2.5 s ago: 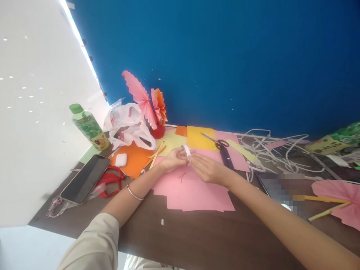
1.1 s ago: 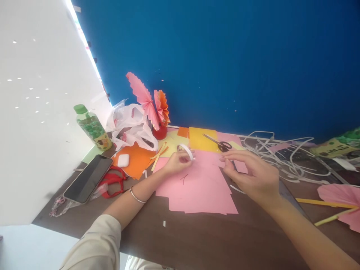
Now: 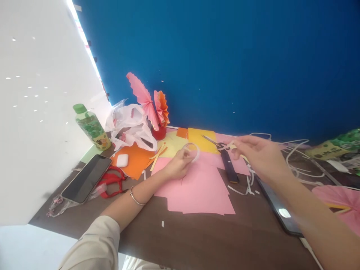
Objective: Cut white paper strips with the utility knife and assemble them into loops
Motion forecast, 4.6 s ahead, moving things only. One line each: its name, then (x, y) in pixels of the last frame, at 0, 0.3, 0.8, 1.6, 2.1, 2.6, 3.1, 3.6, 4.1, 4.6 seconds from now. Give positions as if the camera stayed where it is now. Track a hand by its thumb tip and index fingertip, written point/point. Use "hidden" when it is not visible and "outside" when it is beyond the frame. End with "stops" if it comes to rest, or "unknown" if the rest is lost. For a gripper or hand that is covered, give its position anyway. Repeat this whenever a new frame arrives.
long white tape strip: (229, 147) (228, 159) (210, 170) (219, 188) (231, 187) (203, 183) (203, 184) (204, 187) stops
orange paper strip: (158, 154) (158, 154) (169, 161) (195, 174) (201, 176) (202, 182) (200, 184) (200, 190) (198, 189) (195, 189)
left hand: (188, 165)/(194, 164) (183, 159)/(190, 155) (161, 152)/(165, 150) (188, 157)/(187, 156) (190, 160)/(189, 161) (191, 163)/(189, 162) (193, 167)/(197, 170) (192, 168)/(196, 172) (191, 166)/(190, 176) (192, 165)/(192, 172)
right hand: (234, 139)/(231, 145) (239, 152)/(236, 157) (230, 164)/(231, 165) (239, 169)/(236, 170) (226, 165)/(222, 161) (194, 165)/(192, 166) (194, 166)/(194, 167) stops

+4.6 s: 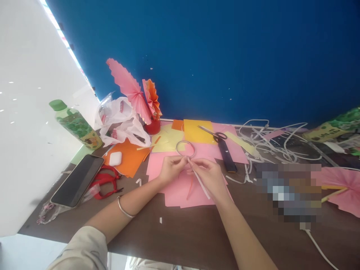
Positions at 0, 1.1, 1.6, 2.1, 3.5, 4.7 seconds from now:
long white tape strip: (201, 182) (200, 181) (190, 161) (190, 161) (187, 159) (184, 157)
orange paper strip: (191, 184) (198, 185) (191, 164) (191, 164) (187, 160) (184, 158)
left hand: (188, 158)/(189, 165) (188, 158)/(190, 166) (186, 155)/(187, 158) (185, 152)/(184, 155) (187, 156)/(189, 162) (191, 160)/(191, 165)

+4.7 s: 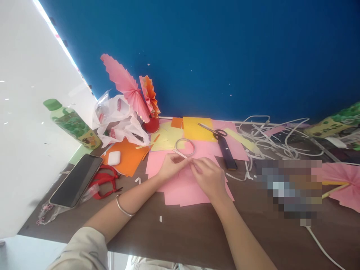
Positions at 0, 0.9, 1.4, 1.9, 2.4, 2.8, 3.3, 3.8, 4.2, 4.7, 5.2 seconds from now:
left hand: (191, 159)/(191, 163) (192, 159)/(191, 166) (188, 156)/(192, 161) (190, 159)/(191, 163) (189, 157)/(192, 160) (190, 157)/(192, 160) (190, 158)/(192, 160) (190, 158)/(192, 158) (189, 158)/(190, 158) (190, 158)/(190, 159) (186, 154)/(187, 155)
right hand: (193, 162)/(190, 161) (194, 161)/(193, 163) (194, 161)/(192, 160) (194, 161)/(193, 162) (195, 161)/(193, 160) (195, 161)/(194, 159) (196, 161)/(193, 158) (195, 161)/(192, 157) (194, 159)/(193, 157) (192, 160)/(192, 159) (199, 158)/(197, 158)

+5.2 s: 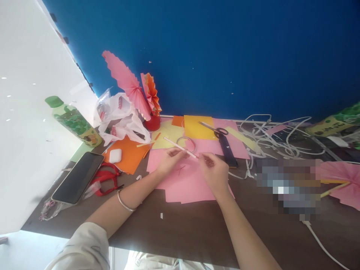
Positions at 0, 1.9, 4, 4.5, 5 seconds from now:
white tape roll: (186, 146) (186, 146) (178, 147) (177, 146) (176, 143)
long white tape strip: (182, 148) (182, 138) hidden (178, 152) (178, 152)
orange paper strip: (182, 149) (184, 138) (175, 168) stops
black utility knife: (227, 151) (227, 151) (247, 140) (229, 142) (224, 151)
left hand: (187, 152)/(188, 153) (186, 169)/(185, 173) (178, 154)/(180, 137) (173, 138)/(177, 134) (184, 156)/(191, 154)
right hand: (200, 156)/(198, 156) (194, 134)/(191, 133) (242, 143)/(246, 147) (228, 153)/(221, 152) (223, 161)/(217, 163)

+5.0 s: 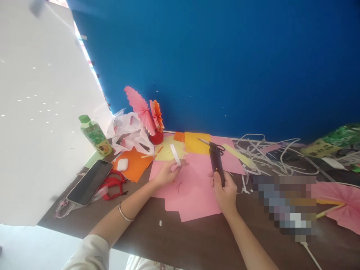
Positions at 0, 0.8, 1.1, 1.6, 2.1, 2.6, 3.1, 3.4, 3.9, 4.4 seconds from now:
white tape roll: (175, 155) (173, 152) (174, 160) (172, 166) (171, 168) (171, 169) (171, 169) (171, 169) (170, 167) (173, 159)
black utility knife: (217, 165) (202, 172) (204, 175) (198, 180) (196, 181) (196, 182) (196, 183) (196, 184) (197, 184) (198, 175)
left hand: (182, 167)/(188, 166) (175, 158)/(176, 159) (172, 157)/(163, 164) (173, 158)/(161, 163) (174, 161)/(162, 165) (173, 162)/(162, 165) (172, 162)/(162, 165) (171, 163)/(162, 166) (171, 160)/(159, 163) (170, 153)/(162, 161)
right hand: (215, 173)/(211, 176) (203, 180)/(202, 175) (207, 181)/(206, 176) (201, 186)/(199, 182) (200, 187)/(198, 183) (200, 188)/(198, 183) (200, 189)/(198, 183) (201, 190)/(199, 186) (202, 191)/(200, 186) (199, 181)/(200, 185)

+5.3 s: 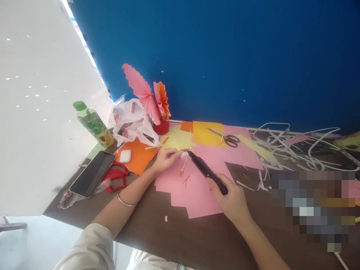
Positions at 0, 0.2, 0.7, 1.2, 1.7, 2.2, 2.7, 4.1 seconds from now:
white tape roll: (181, 153) (181, 153) (181, 153) (182, 147) (197, 164) (195, 164) (197, 165) (169, 154)
black utility knife: (208, 172) (208, 173) (209, 174) (232, 158) (240, 168) stops
left hand: (181, 153)/(179, 160) (181, 153)/(179, 160) (182, 153)/(178, 160) (179, 148)/(181, 154) (198, 175)/(204, 175) (196, 175)/(200, 178) (199, 175)/(204, 177) (201, 172)/(199, 175)
right hand: (209, 180)/(210, 182) (209, 179)/(210, 181) (210, 181)/(210, 181) (233, 172)/(233, 162) (211, 175)/(206, 169) (209, 176)/(203, 172) (212, 173)/(207, 170) (210, 176)/(205, 173)

